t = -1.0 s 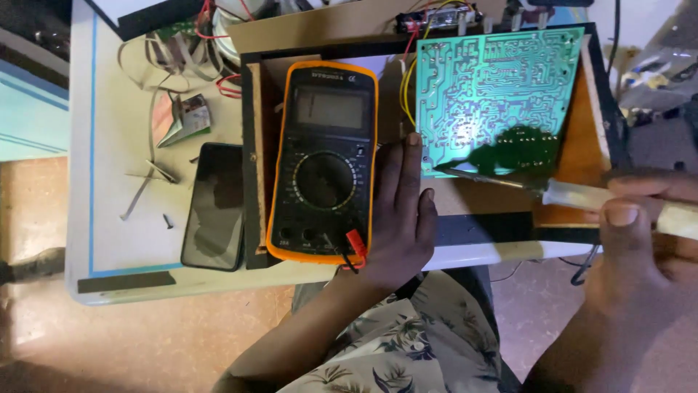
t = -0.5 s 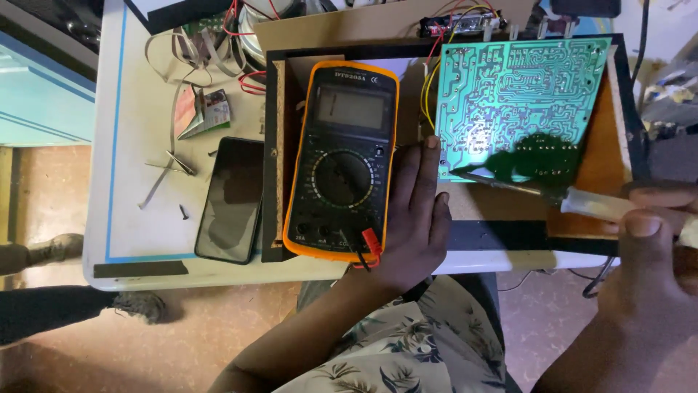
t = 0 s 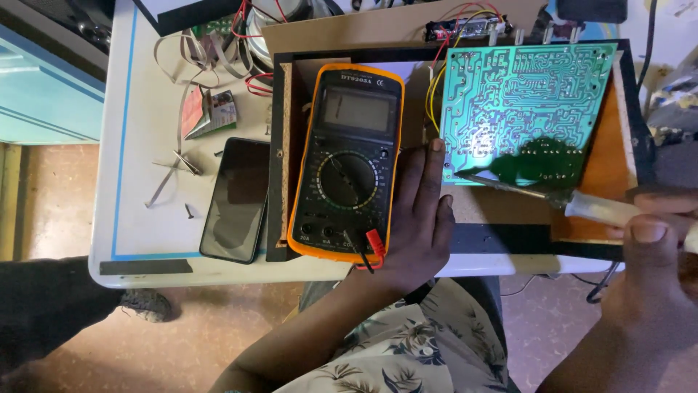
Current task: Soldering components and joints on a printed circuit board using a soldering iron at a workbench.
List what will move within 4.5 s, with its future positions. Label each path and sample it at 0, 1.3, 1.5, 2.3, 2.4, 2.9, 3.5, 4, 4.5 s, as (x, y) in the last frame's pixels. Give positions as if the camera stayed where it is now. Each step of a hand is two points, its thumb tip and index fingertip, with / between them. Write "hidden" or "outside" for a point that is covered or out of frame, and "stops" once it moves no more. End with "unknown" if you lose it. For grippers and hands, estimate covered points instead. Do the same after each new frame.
soldering iron with white handle: (598, 209) (602, 208) (602, 209) (610, 200) (611, 192) (606, 185) (606, 187) (611, 185) (611, 185)
right hand: (636, 203)/(643, 214) (641, 208)/(645, 208) (640, 206)/(646, 208) (650, 206)/(653, 205) (645, 204)/(654, 196) (628, 194)/(636, 192) (629, 196)/(642, 191) (637, 197)/(649, 190) (631, 195)/(644, 191)

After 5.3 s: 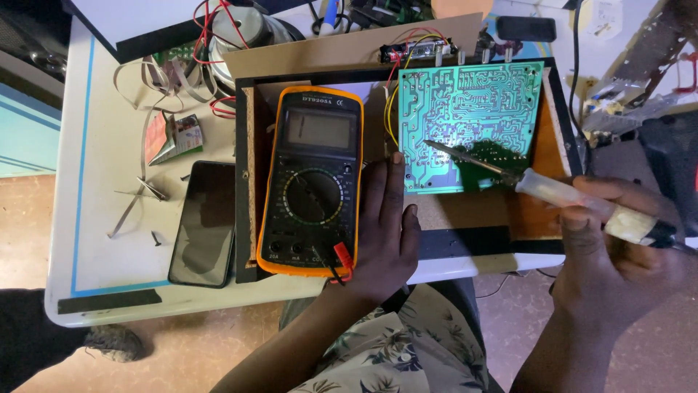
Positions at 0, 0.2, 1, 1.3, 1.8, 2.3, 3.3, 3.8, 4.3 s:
right hand: (568, 198)/(581, 194) (567, 199)/(581, 193) (578, 204)/(588, 192) (574, 203)/(580, 195) (570, 200)/(579, 199) (584, 201)/(586, 197) (582, 204)/(590, 190) (584, 203)/(596, 191) (584, 206)/(596, 187)

